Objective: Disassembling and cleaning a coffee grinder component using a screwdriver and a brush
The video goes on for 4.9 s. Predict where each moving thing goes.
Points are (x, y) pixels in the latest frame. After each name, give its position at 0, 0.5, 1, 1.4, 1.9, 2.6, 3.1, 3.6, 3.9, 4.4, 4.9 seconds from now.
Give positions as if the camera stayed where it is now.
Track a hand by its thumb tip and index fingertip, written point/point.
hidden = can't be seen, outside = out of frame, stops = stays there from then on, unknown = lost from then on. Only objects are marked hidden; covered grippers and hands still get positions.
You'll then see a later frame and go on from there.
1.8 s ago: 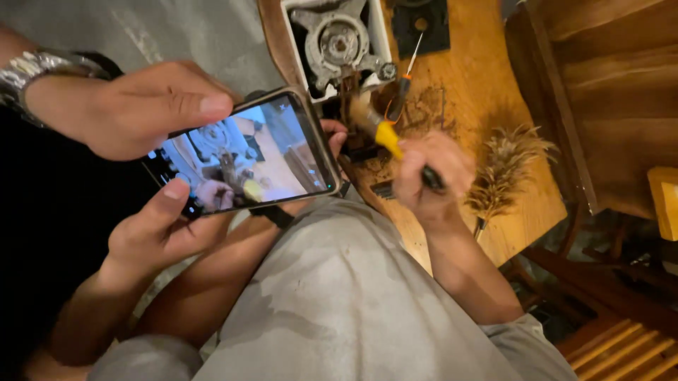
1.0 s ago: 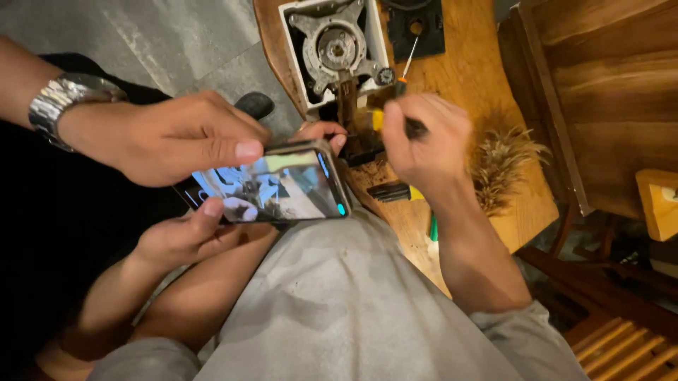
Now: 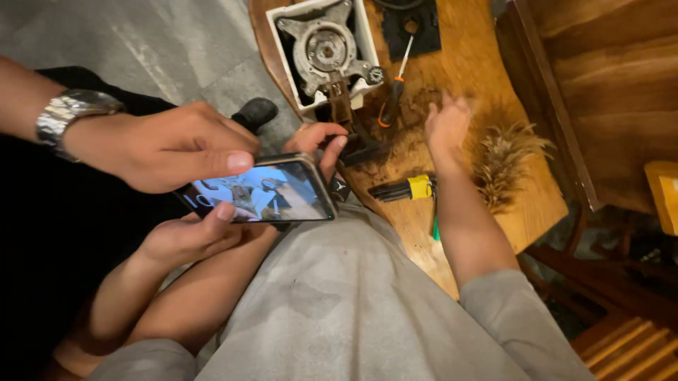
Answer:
yellow-handled paintbrush: (461, 105) (452, 123) (441, 147) stops
thin hex key: (409, 108) (383, 113) (352, 120) (344, 108) (345, 106) (346, 103) (341, 108) (336, 109) (337, 115) (338, 112) (341, 101)
left hand: (343, 135)/(344, 132) (343, 136)/(343, 131) (346, 133)/(344, 126) (346, 135)/(345, 128) (345, 136)/(345, 127) (347, 133)/(347, 128) (344, 128)/(346, 120) (346, 132)/(344, 126) (340, 137)/(337, 130) (332, 135)/(330, 123) (333, 129)/(332, 118)
right hand: (436, 102)/(443, 92) (458, 96)/(462, 90) (355, 141)/(351, 138) (353, 126)/(345, 121) (355, 122)/(348, 117) (356, 120)/(349, 116) (354, 124)/(346, 120) (349, 127)/(340, 122) (349, 133)/(339, 127) (352, 123)/(350, 119) (351, 112)/(350, 106)

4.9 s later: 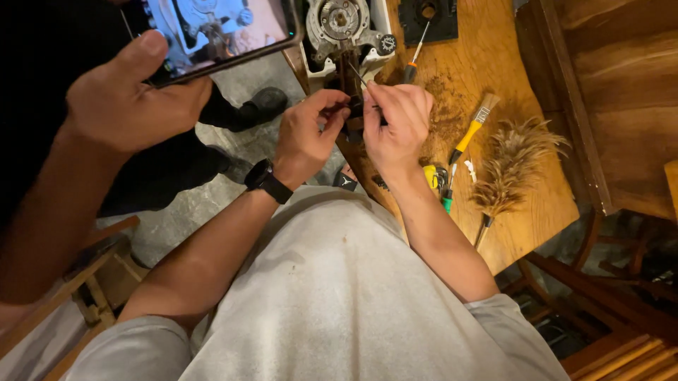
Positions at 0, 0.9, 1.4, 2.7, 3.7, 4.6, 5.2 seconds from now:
yellow-handled paintbrush: (471, 131) (471, 131) (471, 131) (471, 131) (512, 100) (345, 93) (347, 101)
thin hex key: (359, 76) (359, 74) (359, 81) (424, 108) (419, 126) stops
right hand: (368, 91)/(368, 85) (371, 88)/(370, 85) (367, 88)/(367, 87) (453, 98)/(453, 97) (489, 119)/(511, 107) (373, 117)/(368, 114) (369, 105)/(364, 107)

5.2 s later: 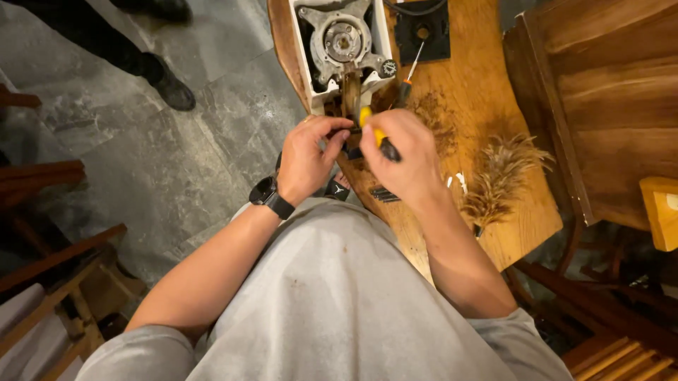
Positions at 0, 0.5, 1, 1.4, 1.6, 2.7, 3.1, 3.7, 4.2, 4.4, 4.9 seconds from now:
yellow-handled paintbrush: (371, 125) (377, 132) (376, 131) (379, 104) (379, 111) (425, 115) (401, 133) (421, 121) (424, 111) (438, 119) (431, 128)
curved black plastic cover: hidden hidden hidden hidden hidden (345, 113) (345, 110) (355, 138) (348, 131) (341, 124) (412, 141)
left hand: (348, 133)/(353, 124) (347, 129)/(352, 120) (345, 128)/(351, 119) (343, 129)/(349, 124) (342, 130)/(349, 126) (334, 118)/(333, 94) (336, 113)/(340, 105) (349, 155)/(363, 147) (336, 129)/(342, 114) (331, 121)/(335, 105) (389, 120)/(395, 94)
right hand: (371, 124)/(366, 126) (375, 121)/(372, 128) (373, 115)/(371, 124) (371, 96)/(372, 111) (377, 92)/(390, 114) (447, 97)/(435, 107) (423, 120)/(418, 125) (446, 108)/(433, 119) (442, 102)/(433, 110) (425, 130)/(430, 119) (441, 165)/(441, 134)

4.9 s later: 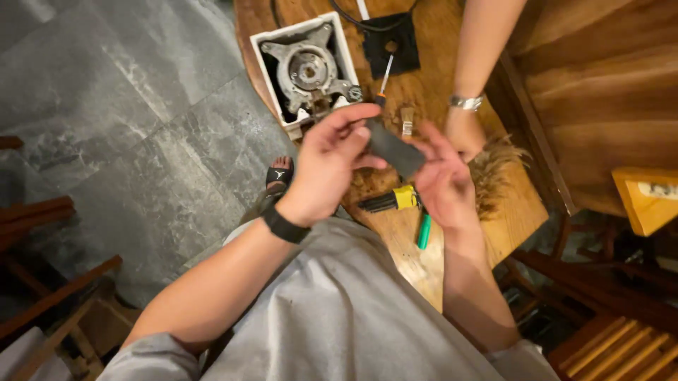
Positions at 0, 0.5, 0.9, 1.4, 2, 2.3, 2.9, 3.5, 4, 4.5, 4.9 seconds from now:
curved black plastic cover: (394, 149) (443, 168) (444, 173) (428, 166) (426, 166) (425, 159) (427, 151) (399, 108) (384, 134) stops
left hand: (370, 131)/(373, 106) (450, 171)/(437, 145) (449, 176)/(444, 178) (429, 160)/(427, 166) (439, 167)/(428, 172) (433, 157)/(423, 162) (369, 212)/(367, 209) (285, 207)/(287, 197) (276, 188)/(279, 178) (278, 182)/(280, 172) (281, 169)/(282, 160)
right hand: (425, 169)/(422, 138) (479, 178)/(458, 190) (441, 197)/(448, 199) (422, 192)/(445, 184) (431, 195)/(433, 202) (434, 194)/(439, 200) (425, 172)/(425, 169) (381, 116)/(393, 92) (304, 98)/(335, 78) (275, 95)/(317, 84) (282, 117)/(316, 137)

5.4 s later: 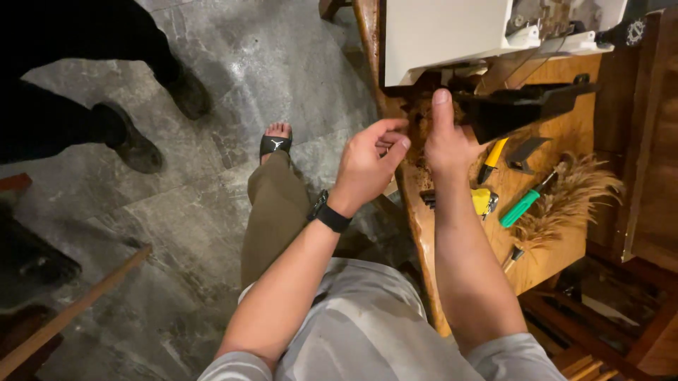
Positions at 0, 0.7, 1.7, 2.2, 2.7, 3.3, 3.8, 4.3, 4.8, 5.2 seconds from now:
thin pale cotton swab stick: hidden hidden outside outside outside outside outside outside (464, 27) (460, 24)
left hand: (407, 140)/(407, 120) (414, 122)/(425, 81) (341, 96)/(346, 90) (426, 88)/(440, 75) (451, 112)/(441, 109) outside (298, 17)/(303, 35) (522, 143)/(493, 154) (508, 29)/outside (508, 9)/outside
right hand: (441, 96)/(468, 92) (459, 104)/(470, 92) (508, 138)/(484, 156) (500, 101)/(490, 113) (481, 122)/(481, 131) (421, 148)/(420, 153) (412, 142)/(412, 129) (495, 144)/(500, 135) (571, 50)/(567, 60) (569, 39)/(562, 50)

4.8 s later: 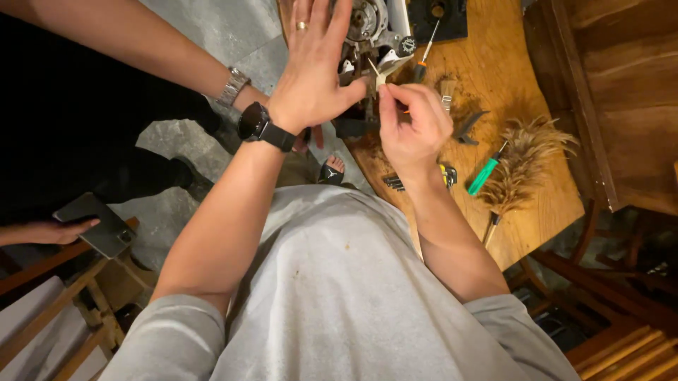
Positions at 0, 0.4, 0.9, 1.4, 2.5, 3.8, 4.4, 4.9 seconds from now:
thin pale cotton swab stick: (375, 70) (373, 68) (371, 63) (375, 66) (372, 65) (367, 38) stops
left hand: (365, 78)/outside (356, 68)/outside (358, 68)/outside (358, 68)/outside (357, 67)/(356, 9) (340, 54)/(346, 21) stops
right hand: (385, 88)/(390, 93) (382, 81)/(386, 87) (376, 75)/(378, 80) (381, 81)/(383, 86) (380, 79)/(383, 89) (372, 57)/(379, 72) (373, 58)/(382, 71) (378, 55)/(385, 62)

